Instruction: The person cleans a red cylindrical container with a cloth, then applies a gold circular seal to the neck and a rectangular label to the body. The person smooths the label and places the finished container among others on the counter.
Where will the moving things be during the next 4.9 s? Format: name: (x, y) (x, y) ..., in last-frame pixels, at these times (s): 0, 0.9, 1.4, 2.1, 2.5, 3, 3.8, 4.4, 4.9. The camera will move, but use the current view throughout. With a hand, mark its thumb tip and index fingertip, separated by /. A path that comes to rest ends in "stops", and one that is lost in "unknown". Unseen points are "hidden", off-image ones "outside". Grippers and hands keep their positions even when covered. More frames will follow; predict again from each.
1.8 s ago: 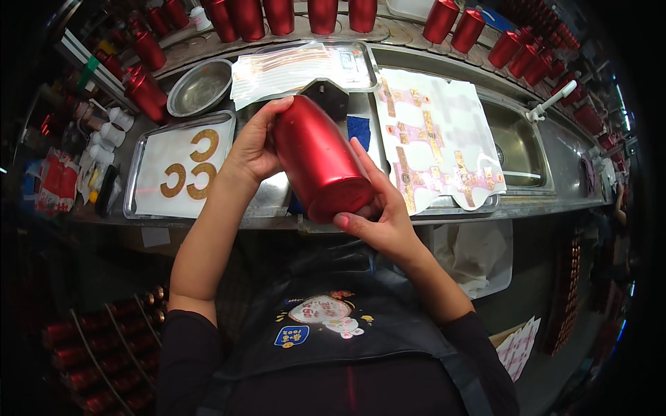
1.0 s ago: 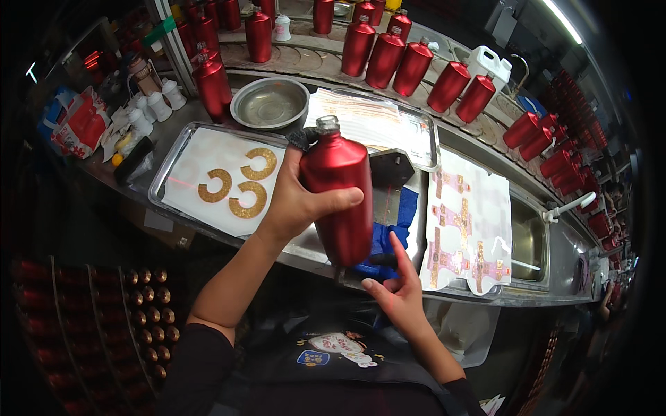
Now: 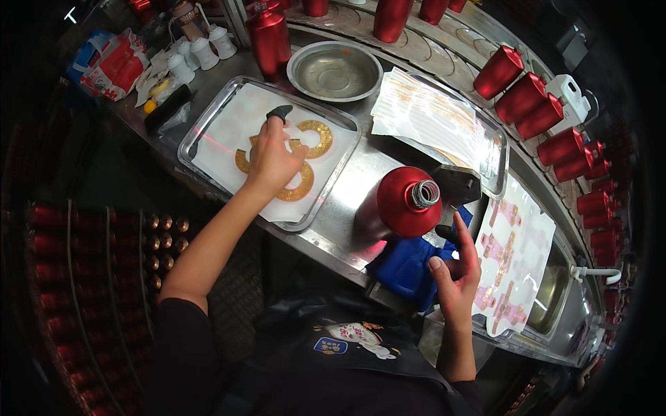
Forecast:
gold C-shaped seal: (314, 138) (257, 107) (253, 104) (245, 101) (235, 114) (263, 194) (429, 229) (411, 217) (413, 218)
left hand: (307, 151)/(286, 127) (242, 111)/(226, 100) (230, 102)/(219, 92) (229, 99)/(221, 89) (224, 96)/(216, 89) (251, 169)/(247, 133) (387, 202)/(376, 164) (398, 206)/(391, 157) (401, 207)/(400, 165)
right hand: (430, 261)/(459, 214) (444, 254)/(464, 220) (444, 265)/(466, 229) (446, 268)/(465, 236) (364, 297)/(368, 259) (286, 215)/(279, 202) (448, 226)/(469, 169) (424, 221)/(463, 169) (422, 220)/(468, 168)

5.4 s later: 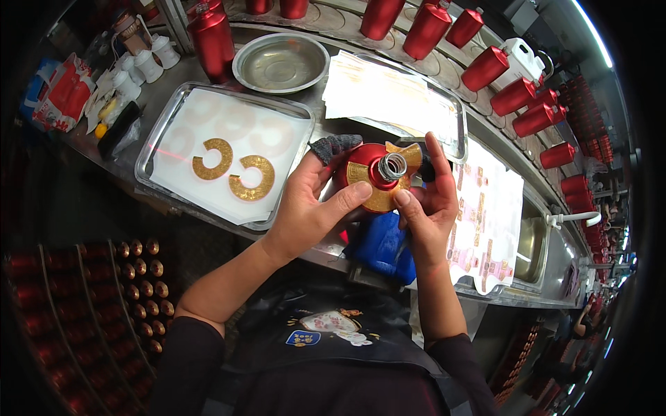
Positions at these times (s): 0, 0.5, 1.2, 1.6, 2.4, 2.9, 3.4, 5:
gold C-shaped seal: (382, 194) (379, 196) (381, 197) (380, 196) (380, 196) (382, 194) (382, 197) (360, 183)
left hand: (367, 186)/(358, 143) (366, 186)/(357, 143) (373, 188)/(362, 146) (371, 186)/(360, 145) (371, 187)/(361, 148) (373, 181)/(365, 150) (374, 234)/(362, 183) (371, 206)/(339, 151)
right hand: (394, 193)/(427, 139) (397, 186)/(424, 136) (394, 186)/(423, 136) (391, 185)/(419, 135) (397, 185)/(421, 137) (390, 188)/(424, 135) (392, 191)/(428, 137) (385, 173)/(403, 121)

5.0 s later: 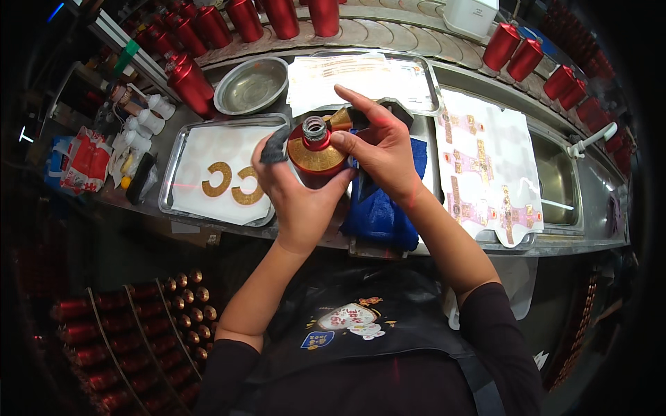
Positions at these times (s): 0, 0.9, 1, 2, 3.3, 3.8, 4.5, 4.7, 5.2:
red bottle: (317, 158) (318, 158) (318, 159) (316, 160) (318, 159) (321, 158) (328, 158) stops
gold C-shaped seal: (318, 158) (320, 164) (320, 165) (320, 165) (319, 166) (323, 167) (331, 160) stops
dark blue squeegee: hidden hidden hidden hidden (365, 154) (383, 146) (336, 166) (336, 191) (333, 169)
left hand: (345, 178)/(290, 137) (333, 191)/(310, 122) (333, 192)/(311, 122) (325, 161)/(318, 124) (330, 190)/(316, 130) (332, 191)/(320, 132) (338, 189)/(320, 128) (341, 183)/(318, 131) (352, 180)/(318, 135)
right hand: (334, 141)/(338, 92) (336, 149)/(350, 97) (336, 149)/(350, 96) (342, 155)/(343, 131) (356, 149)/(364, 132) (368, 131)/(378, 116) (346, 178)/(327, 170) (345, 189)/(326, 179) (348, 185)/(326, 175)

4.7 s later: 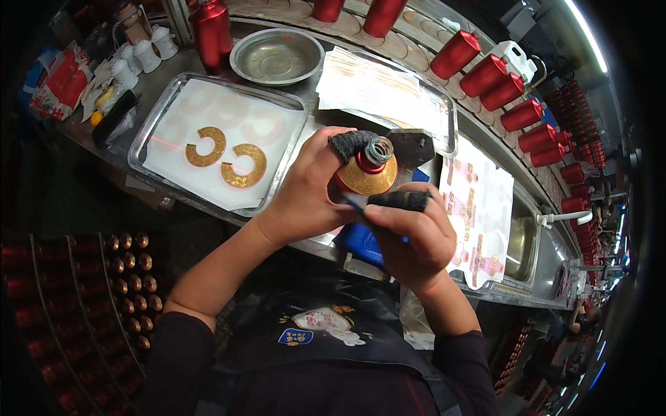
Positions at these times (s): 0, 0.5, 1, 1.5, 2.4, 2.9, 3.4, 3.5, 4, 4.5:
red bottle: (364, 174) (364, 176) (365, 176) (368, 178) (364, 173) (363, 174) (353, 170) (350, 171) (341, 180) (342, 176)
gold C-shaped seal: (367, 180) (368, 177) (369, 177) (370, 181) (366, 178) (365, 176) (353, 178) (350, 179) (339, 190) (340, 186)
dark blue squeegee: (373, 214) (379, 193) (386, 194) (383, 199) (385, 198) (383, 196) (397, 209) (381, 213) (396, 150) (397, 166)
left hand: (365, 201)/(364, 143) (374, 200)/(363, 146) (362, 209)/(370, 141) (374, 204)/(364, 141) (369, 201)/(362, 136) (371, 203)/(357, 140) (368, 198)/(349, 144) (363, 199)/(346, 145) (333, 218)/(355, 149) (351, 213)/(345, 140)
right hand: (375, 212)/(372, 202) (383, 211)/(378, 200) (381, 206)/(392, 198) (379, 207)/(386, 196) (376, 207)/(386, 195) (374, 205)/(381, 192) (376, 220)/(384, 206) (377, 213)/(386, 196) (382, 146)/(389, 136) (384, 168)/(392, 154)

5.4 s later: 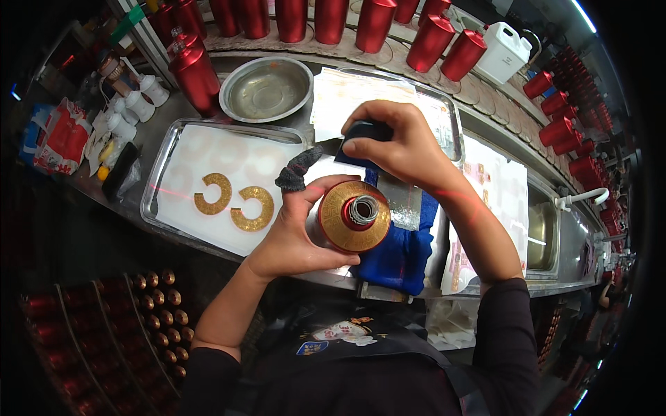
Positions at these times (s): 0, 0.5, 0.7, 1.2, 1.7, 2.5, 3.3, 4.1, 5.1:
red bottle: (350, 217) (352, 215) (357, 205) (355, 206) (391, 223) (404, 230) stops
gold C-shaped seal: (353, 231) (359, 222) (366, 212) (359, 208) (394, 162) (417, 176) (419, 180) stops
dark blue squeegee: (362, 141) (411, 199) (357, 266) (352, 288) hidden hidden hidden hidden hidden
left hand: (351, 264)/(339, 178) (370, 248)/(341, 183) (384, 230)/(339, 179) (372, 239)/(333, 177) (416, 232)/(368, 157) (431, 225)/(382, 187) (425, 253)/(388, 193) (308, 94)/(289, 90) (313, 76)/(317, 66)
right hand: (346, 161)/(347, 145) (392, 202)/(393, 190) (379, 264)/(369, 263) (368, 275)/(360, 272) (425, 270)/(429, 245) (402, 288)/(424, 239) (403, 293)/(417, 250) (437, 279)/(441, 242) (442, 265)/(447, 234)

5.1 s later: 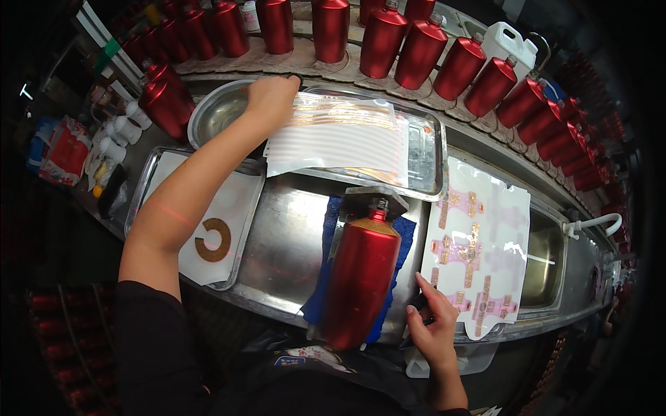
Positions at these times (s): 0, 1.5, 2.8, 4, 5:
dark blue squeegee: hidden (358, 153) (355, 154) (361, 130) (399, 158)
thin gold strip label: (338, 100) (319, 101) (345, 82) (385, 63) (357, 97)
left hand: (282, 99)/(287, 88) (316, 76)/(309, 68) (343, 46)/(336, 37) (395, 12)/outside (346, 44)/(341, 34)
right hand: (410, 310)/(419, 277) (337, 125)/(315, 116) (330, 123)/(318, 119) (354, 100)/(360, 100) (390, 127)/(385, 125)

